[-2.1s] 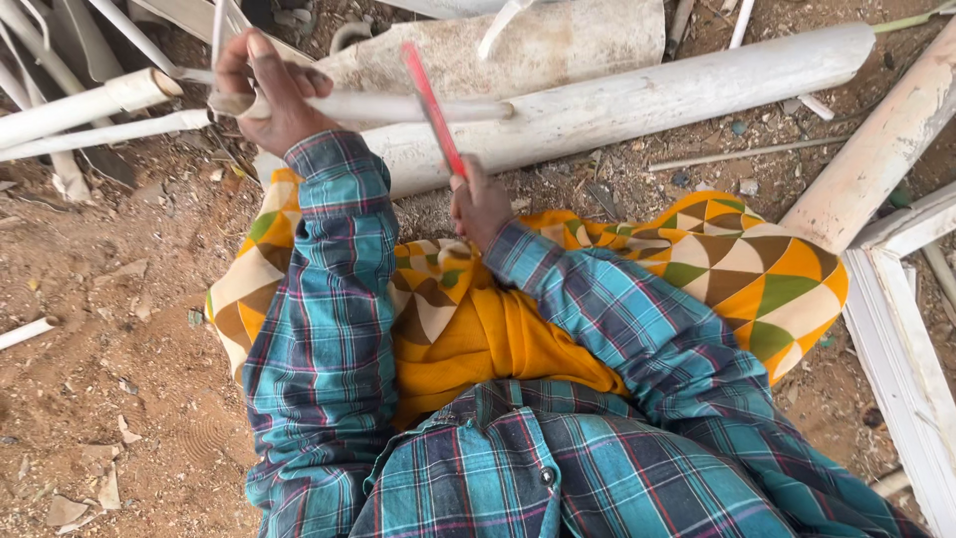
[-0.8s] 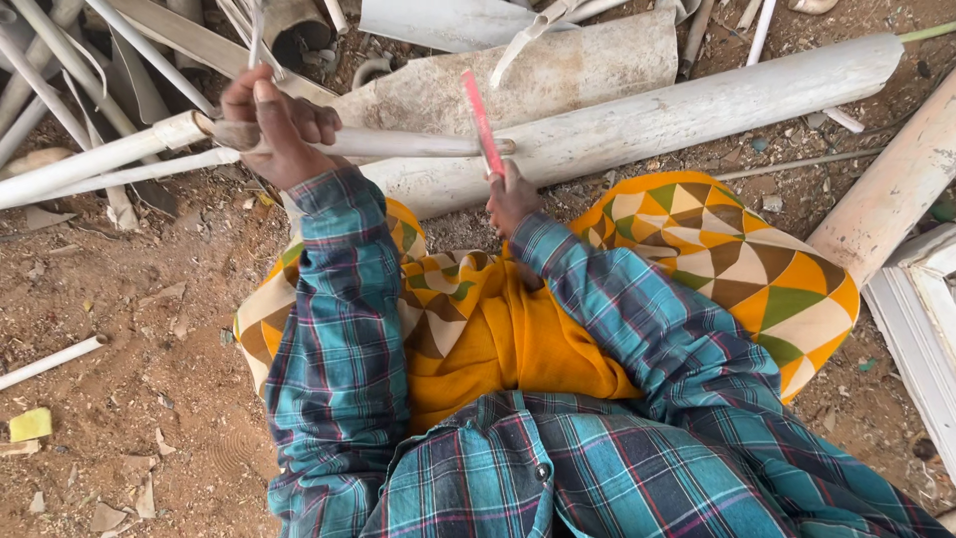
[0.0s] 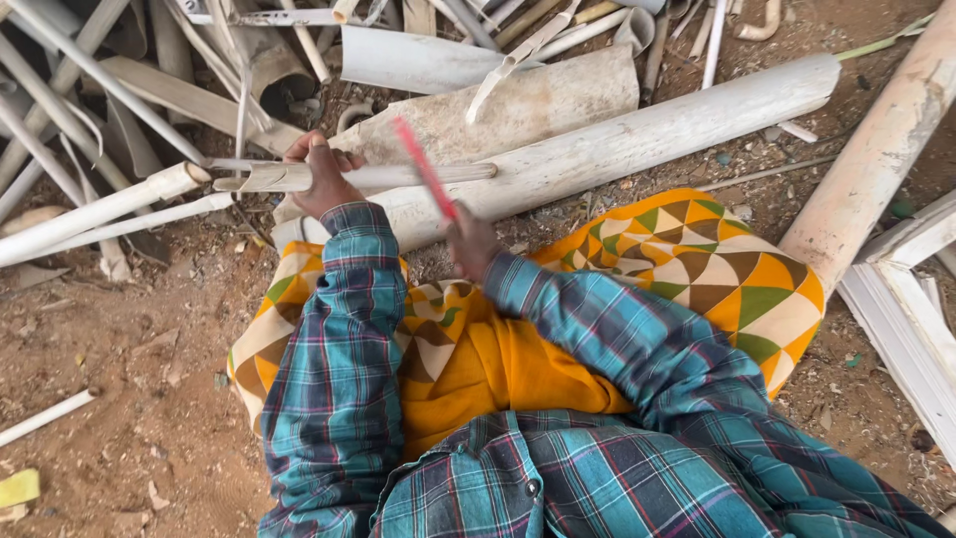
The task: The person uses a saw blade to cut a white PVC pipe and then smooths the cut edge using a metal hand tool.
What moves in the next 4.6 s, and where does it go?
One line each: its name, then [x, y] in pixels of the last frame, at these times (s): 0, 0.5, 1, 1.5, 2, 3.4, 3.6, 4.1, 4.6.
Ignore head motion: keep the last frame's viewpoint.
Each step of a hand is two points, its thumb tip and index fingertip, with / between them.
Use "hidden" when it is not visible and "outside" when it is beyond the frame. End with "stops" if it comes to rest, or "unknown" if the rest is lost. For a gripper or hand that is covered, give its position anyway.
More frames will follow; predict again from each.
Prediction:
red metal saw blade tool: [426, 172] [429, 173] [485, 174] [486, 178] [433, 179] [490, 178] [416, 182] [455, 174] [490, 182]
right hand: [448, 224]/[456, 203] [446, 218]/[453, 201] [481, 207]/[490, 201] [483, 207]/[492, 203] [455, 225]/[463, 209] [486, 208]/[490, 206] [437, 232]/[436, 218] [460, 218]/[464, 208] [481, 213]/[487, 210]

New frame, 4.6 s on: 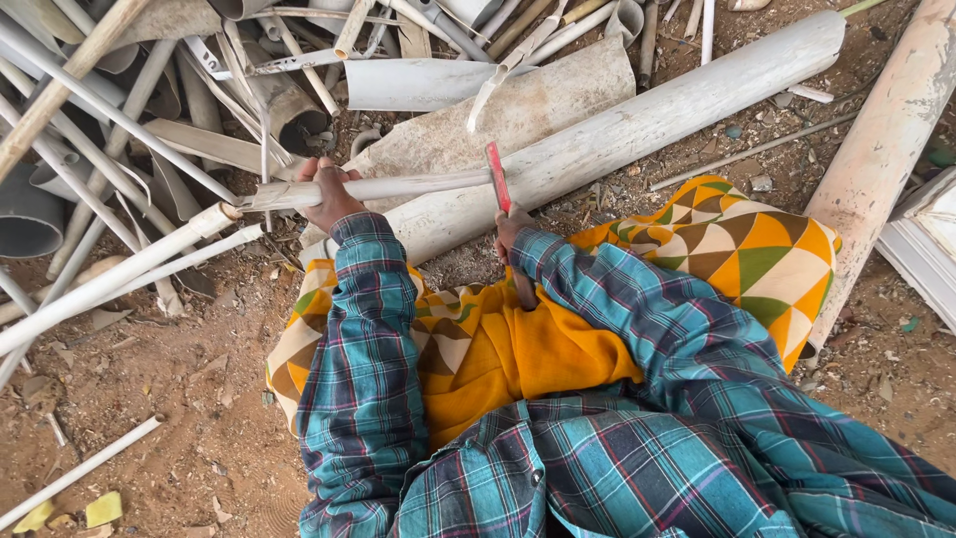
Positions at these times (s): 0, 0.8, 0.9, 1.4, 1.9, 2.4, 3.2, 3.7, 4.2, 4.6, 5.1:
red metal saw blade tool: [499, 181] [484, 179] [435, 191] [484, 183] [480, 176] [431, 186] [444, 188] [486, 179] [496, 181] [489, 174] [437, 182]
right hand: [493, 212]/[500, 208] [480, 216]/[487, 208] [461, 231]/[465, 221] [484, 218]/[491, 218] [481, 213]/[487, 213] [458, 231]/[461, 227] [470, 227]/[481, 217] [490, 212]/[499, 213] [494, 207]/[503, 210] [492, 202]/[504, 202] [464, 221]/[470, 215]

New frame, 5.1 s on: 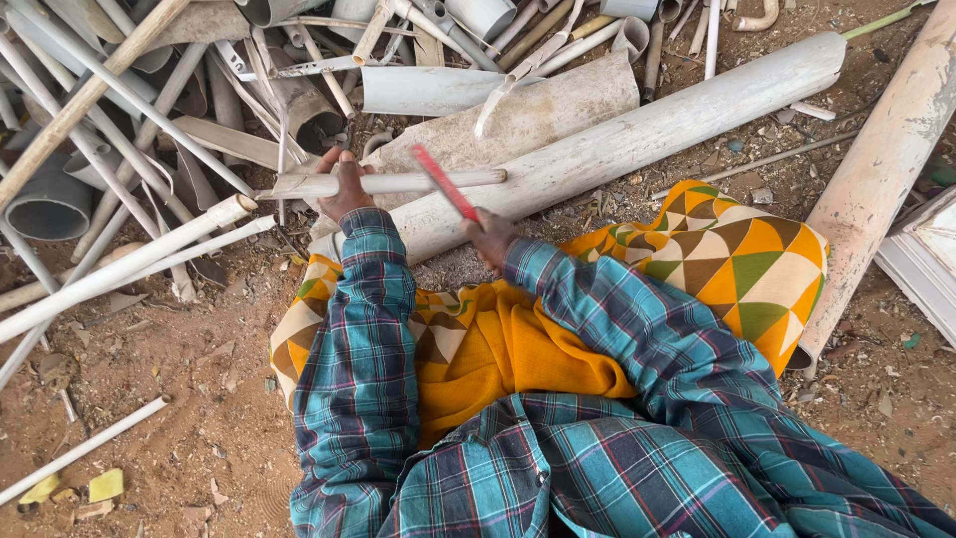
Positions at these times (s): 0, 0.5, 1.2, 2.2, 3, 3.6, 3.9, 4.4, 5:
red metal saw blade tool: [445, 185] [444, 187] [444, 188] [497, 179] [495, 183] [428, 190] [486, 176] [443, 187] [489, 178]
left hand: [345, 153]/[337, 150] [350, 151]/[331, 144] [359, 156]/[350, 155] [355, 164]/[342, 152] [360, 166]/[347, 146] [348, 164]/[337, 158] [338, 161]/[323, 157] [348, 164]/[336, 158] [348, 163]/[337, 158]
right hand: [472, 224]/[478, 218] [464, 228]/[470, 226] [473, 225]/[479, 221] [499, 210]/[509, 206] [495, 210]/[508, 212] [457, 235]/[458, 225] [493, 209]/[499, 212] [471, 226]/[476, 222] [499, 209]/[507, 213]

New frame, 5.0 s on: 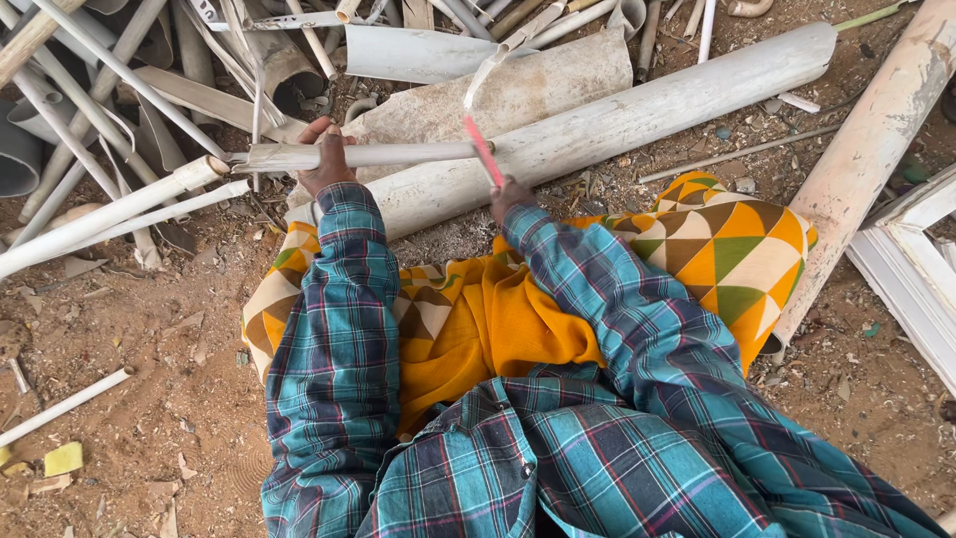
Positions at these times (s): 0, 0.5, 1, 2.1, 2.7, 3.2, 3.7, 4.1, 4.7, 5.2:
red metal saw blade tool: [484, 154] [489, 153] [438, 152] [467, 149] [454, 146] [416, 157] [415, 149] [421, 147] [478, 148] [439, 150]
left hand: [337, 129]/[325, 123] [331, 130]/[320, 123] [335, 129]/[323, 123] [319, 132]/[306, 124] [328, 133]/[313, 123] [338, 134]/[324, 123] [335, 131]/[320, 121] [334, 130]/[320, 120] [330, 137]/[318, 131] [336, 131]/[324, 125]
right hand: [493, 186]/[500, 191] [489, 182]/[497, 180] [459, 194]/[461, 193] [479, 185]/[483, 185] [467, 182]/[472, 186] [452, 193]/[454, 186] [449, 190]/[448, 192] [453, 188]/[453, 182] [485, 179]/[490, 175] [464, 190]/[468, 186]

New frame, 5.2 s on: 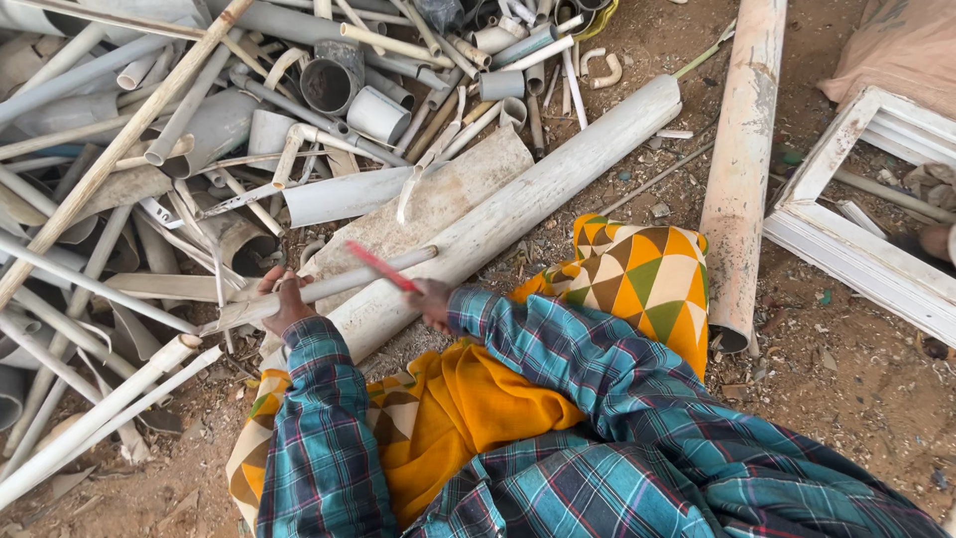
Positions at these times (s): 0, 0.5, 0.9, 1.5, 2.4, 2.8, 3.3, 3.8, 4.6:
red metal saw blade tool: [382, 267] [363, 278] [367, 267] [394, 252] [422, 241] [432, 240] [409, 254] [378, 268] [384, 262]
left hand: [287, 274]/[276, 272] [295, 271]/[282, 266] [304, 268]/[291, 259] [322, 276]/[312, 255] [277, 265]/[263, 260] [283, 268]/[254, 261] [287, 263]/[284, 264] [283, 263]/[280, 267] [292, 268]/[288, 263]
right hand: [412, 296]/[416, 291] [396, 307]/[401, 305] [402, 295]/[407, 294] [421, 274]/[429, 281] [426, 276]/[430, 267] [424, 277]/[431, 271] [419, 285]/[427, 283] [406, 297]/[410, 293] [408, 292]/[414, 287]

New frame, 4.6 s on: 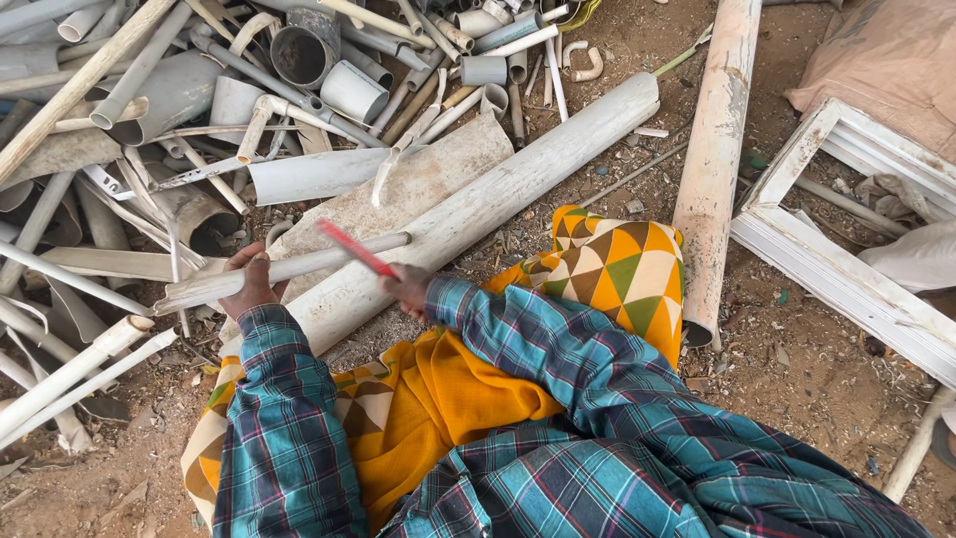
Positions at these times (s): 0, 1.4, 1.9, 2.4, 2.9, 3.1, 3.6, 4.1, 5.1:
short narrow white PVC pipe: [284, 267] [289, 268] [281, 266] [299, 261] [312, 264] [314, 259] [305, 262] [309, 262] [314, 260]
red metal saw blade tool: [358, 251] [363, 251] [384, 245] [408, 246] [373, 246] [390, 242] [404, 232] [385, 234] [363, 249]
left hand: [259, 254]/[255, 249] [260, 248]/[260, 247] [261, 248]/[257, 244] [283, 247]/[260, 229] [305, 247]/[264, 225] [304, 245]/[266, 222] [294, 246]/[256, 229] [303, 249]/[264, 228] [304, 247]/[267, 228]
right hand: [384, 282]/[390, 277] [390, 285]/[398, 283] [398, 273]/[403, 266] [410, 276]/[418, 270] [398, 282]/[400, 274] [403, 274]/[410, 270] [411, 258]/[422, 266] [401, 265]/[407, 268] [394, 283]/[400, 286]

